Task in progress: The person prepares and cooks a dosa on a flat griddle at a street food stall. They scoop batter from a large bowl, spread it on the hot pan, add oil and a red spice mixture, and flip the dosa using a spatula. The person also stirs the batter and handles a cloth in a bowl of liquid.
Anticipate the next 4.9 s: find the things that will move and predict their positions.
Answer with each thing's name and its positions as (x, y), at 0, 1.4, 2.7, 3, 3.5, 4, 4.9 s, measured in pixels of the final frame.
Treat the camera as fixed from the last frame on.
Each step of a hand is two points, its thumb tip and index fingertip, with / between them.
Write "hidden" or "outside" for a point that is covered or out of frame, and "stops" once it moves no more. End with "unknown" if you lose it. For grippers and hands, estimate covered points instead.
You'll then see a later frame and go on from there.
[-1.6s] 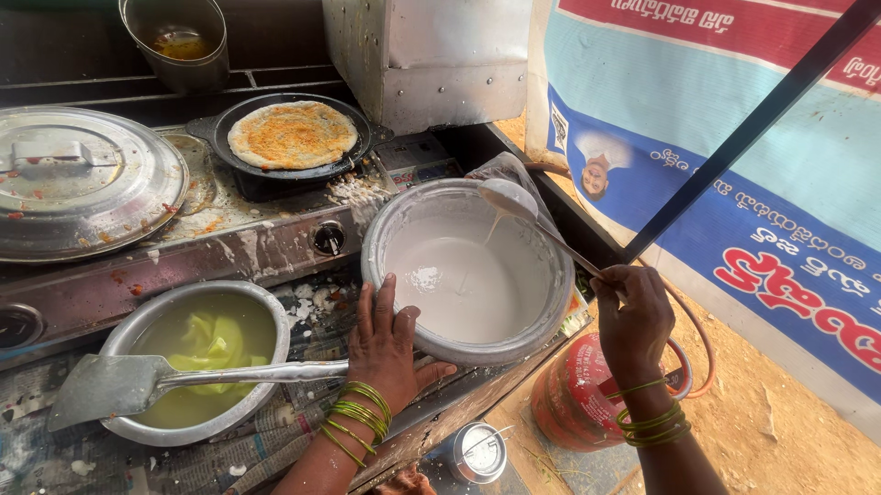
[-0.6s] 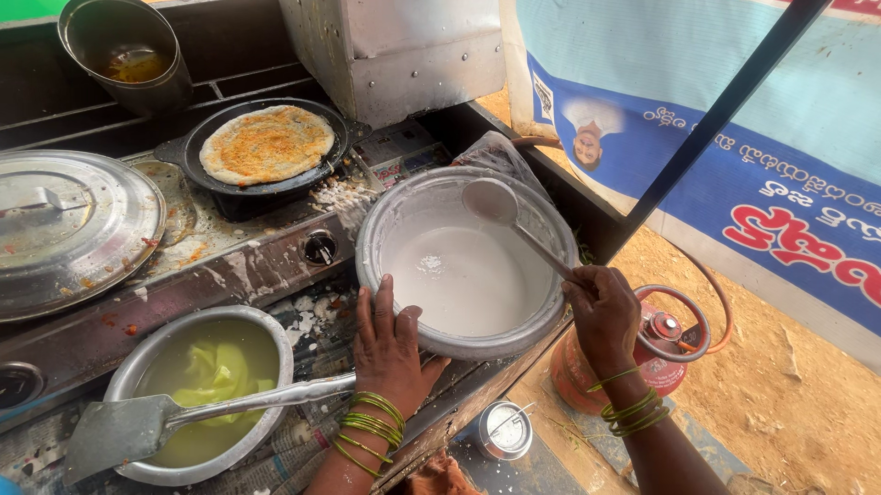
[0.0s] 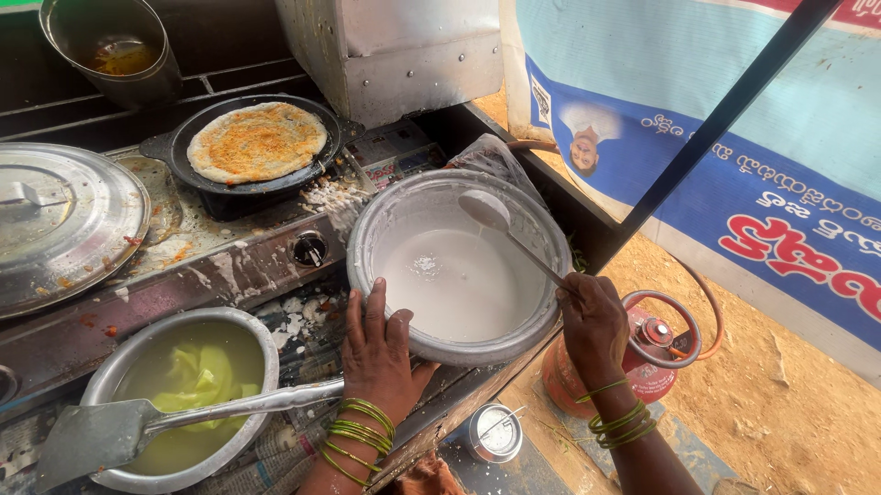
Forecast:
flat steel spatula: (193, 415) (193, 415) (193, 415) (193, 415) (193, 415) (325, 193) (320, 142)
left hand: (435, 365)/(403, 305) (443, 375)/(409, 307) (466, 388)/(421, 326) (334, 438)/(297, 391) outside outside outside
right hand: (561, 292)/(568, 283) (556, 286)/(554, 279) (548, 272)/(541, 276) (545, 271)/(541, 277) (305, 428)/(265, 378) (382, 226)/(362, 201) (374, 155)/(364, 150)

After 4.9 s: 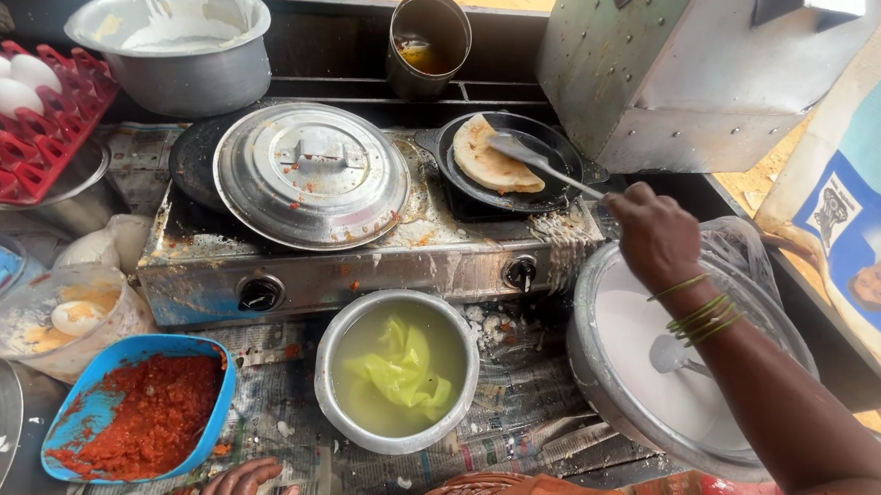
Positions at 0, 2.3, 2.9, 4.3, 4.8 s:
flat steel spatula: (562, 177) (590, 208) (573, 196) (568, 218) (569, 224)
spiced dosa: (490, 159) (520, 170) (514, 214) (523, 246) (580, 211)
left hand: (293, 486)/(281, 463) (294, 463)/(285, 451) (292, 482)/(272, 472) (301, 494)/(272, 483) outside/(258, 482)
right hand: (618, 206)/(605, 197) (631, 258)/(622, 232) (615, 244)/(597, 223) (595, 278)/(586, 238) (607, 276)/(590, 240)

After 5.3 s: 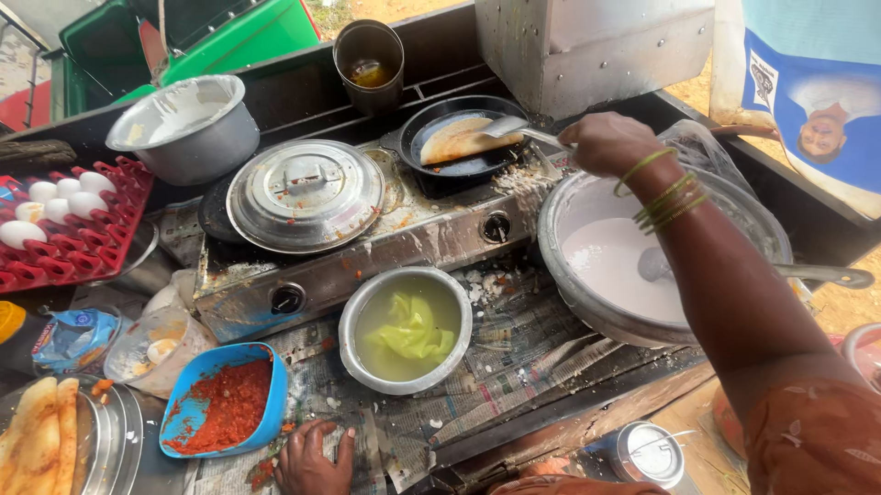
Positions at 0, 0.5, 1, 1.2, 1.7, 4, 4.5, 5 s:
flat steel spatula: (540, 136) (550, 134) (552, 148) (538, 162) (539, 164) (570, 145) (496, 152) (525, 106)
spiced dosa: (465, 140) (465, 140) (465, 140) (465, 140) (465, 140) (465, 140) (442, 117) (457, 141)
right hand: (578, 159)/(563, 148) (593, 139)/(577, 142) (587, 167)/(578, 167) (574, 182)/(572, 180) (572, 189)/(570, 187) (612, 165)/(607, 146) (526, 180)/(524, 161) (577, 142)/(566, 118)

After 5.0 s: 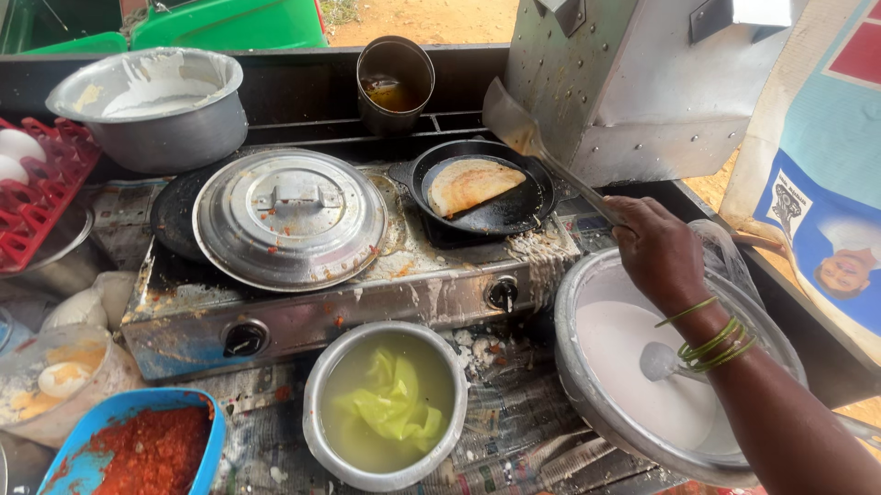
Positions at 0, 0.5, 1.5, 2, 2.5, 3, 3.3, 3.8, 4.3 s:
flat steel spatula: (567, 176) (631, 295) (638, 337) (651, 322) (662, 316) (666, 315) (657, 314) (647, 318) (566, 237)
right hand: (616, 227)/(610, 199) (682, 376)/(682, 325) (688, 415)/(691, 384) (695, 411)/(704, 382) (698, 408)/(711, 383) (692, 406)/(707, 381) (684, 401)/(698, 374) (677, 396)/(688, 364) (615, 283)/(605, 252)

